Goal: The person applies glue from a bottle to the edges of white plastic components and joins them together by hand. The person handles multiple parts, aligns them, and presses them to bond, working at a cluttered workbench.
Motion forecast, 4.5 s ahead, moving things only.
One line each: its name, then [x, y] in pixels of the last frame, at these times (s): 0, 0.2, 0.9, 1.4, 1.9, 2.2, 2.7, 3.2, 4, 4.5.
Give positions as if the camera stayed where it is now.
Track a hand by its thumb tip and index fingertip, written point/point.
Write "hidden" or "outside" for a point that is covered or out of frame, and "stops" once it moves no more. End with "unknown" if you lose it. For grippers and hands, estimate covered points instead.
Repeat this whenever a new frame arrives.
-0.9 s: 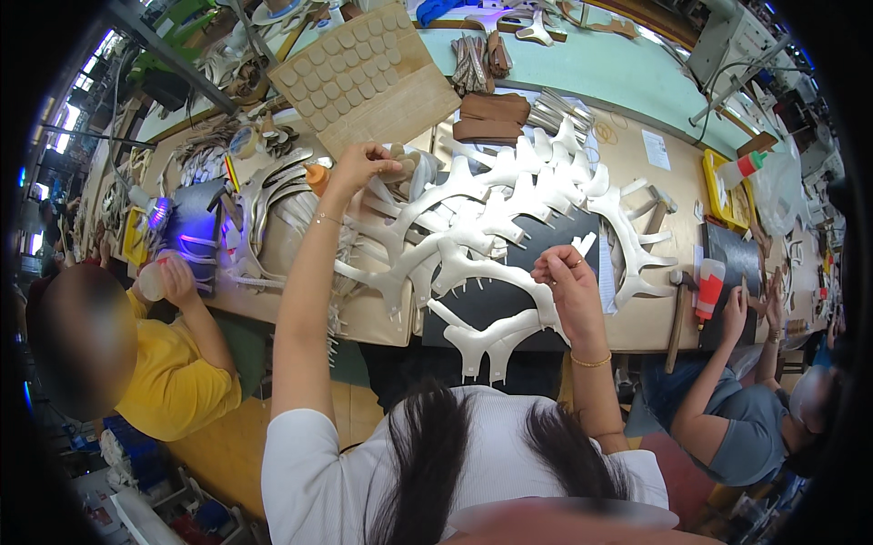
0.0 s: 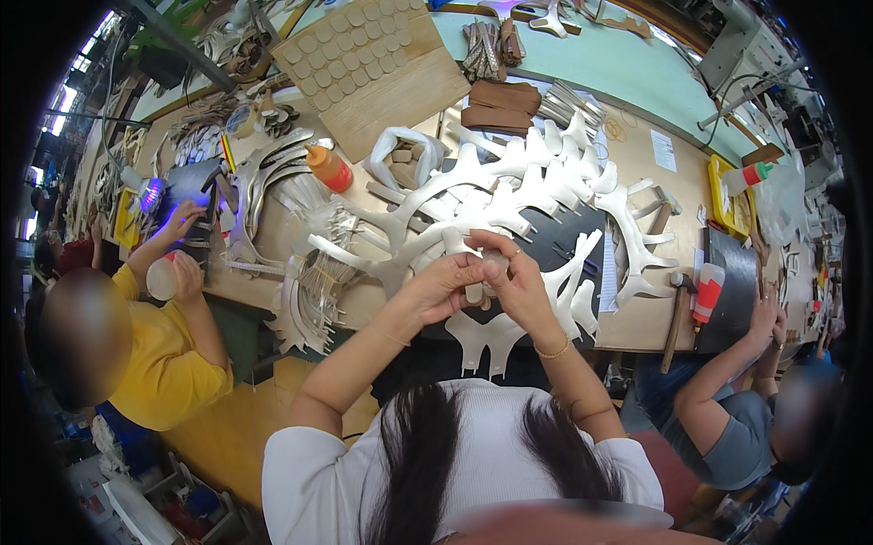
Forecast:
bunch of beige oval pads: [475, 289] [477, 293] [432, 286] [418, 302] [422, 282] [444, 295] [457, 325] [454, 323] hidden hidden
single beige oval pad: hidden hidden hidden hidden [426, 237] [455, 253] [480, 297] [473, 325] [585, 306] [577, 299]
left hand: [487, 260]/[490, 269] [474, 260]/[492, 267] [432, 247]/[451, 244] [426, 274]/[440, 258] [408, 232]/[442, 239] [439, 239]/[472, 254] [477, 304]/[485, 289] [475, 337]/[475, 316] [550, 323]/[553, 316] [548, 343]/[553, 335]
right hand: [487, 261]/[479, 232] [484, 257]/[474, 246] [423, 259]/[418, 227] [414, 181]/[411, 166] [433, 221]/[432, 213] [468, 261]/[461, 252] [488, 307]/[494, 295] [484, 342]/[485, 326] [591, 312]/[585, 314] [583, 306]/[579, 311]

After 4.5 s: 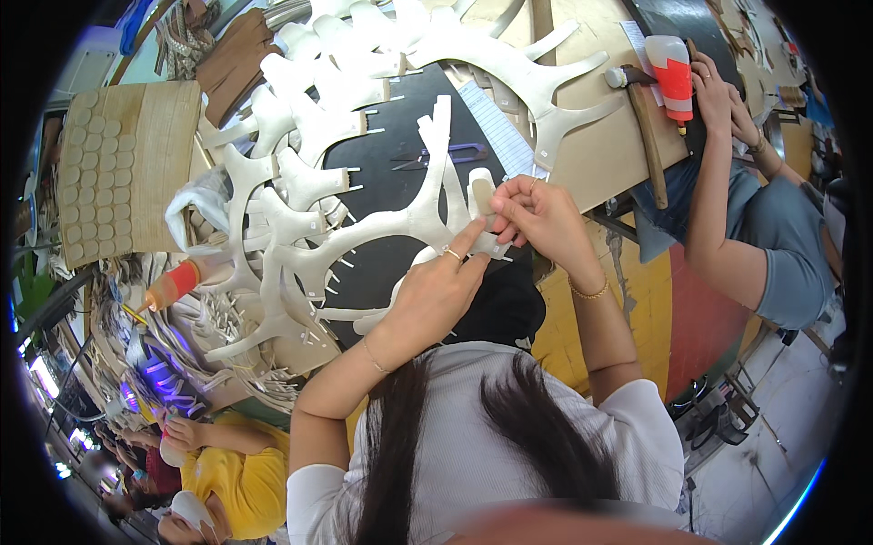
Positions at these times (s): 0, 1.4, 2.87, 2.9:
right hand: [496, 200]/[498, 205] [494, 193]/[503, 205] [511, 208]/[489, 181] [511, 206]/[488, 180]

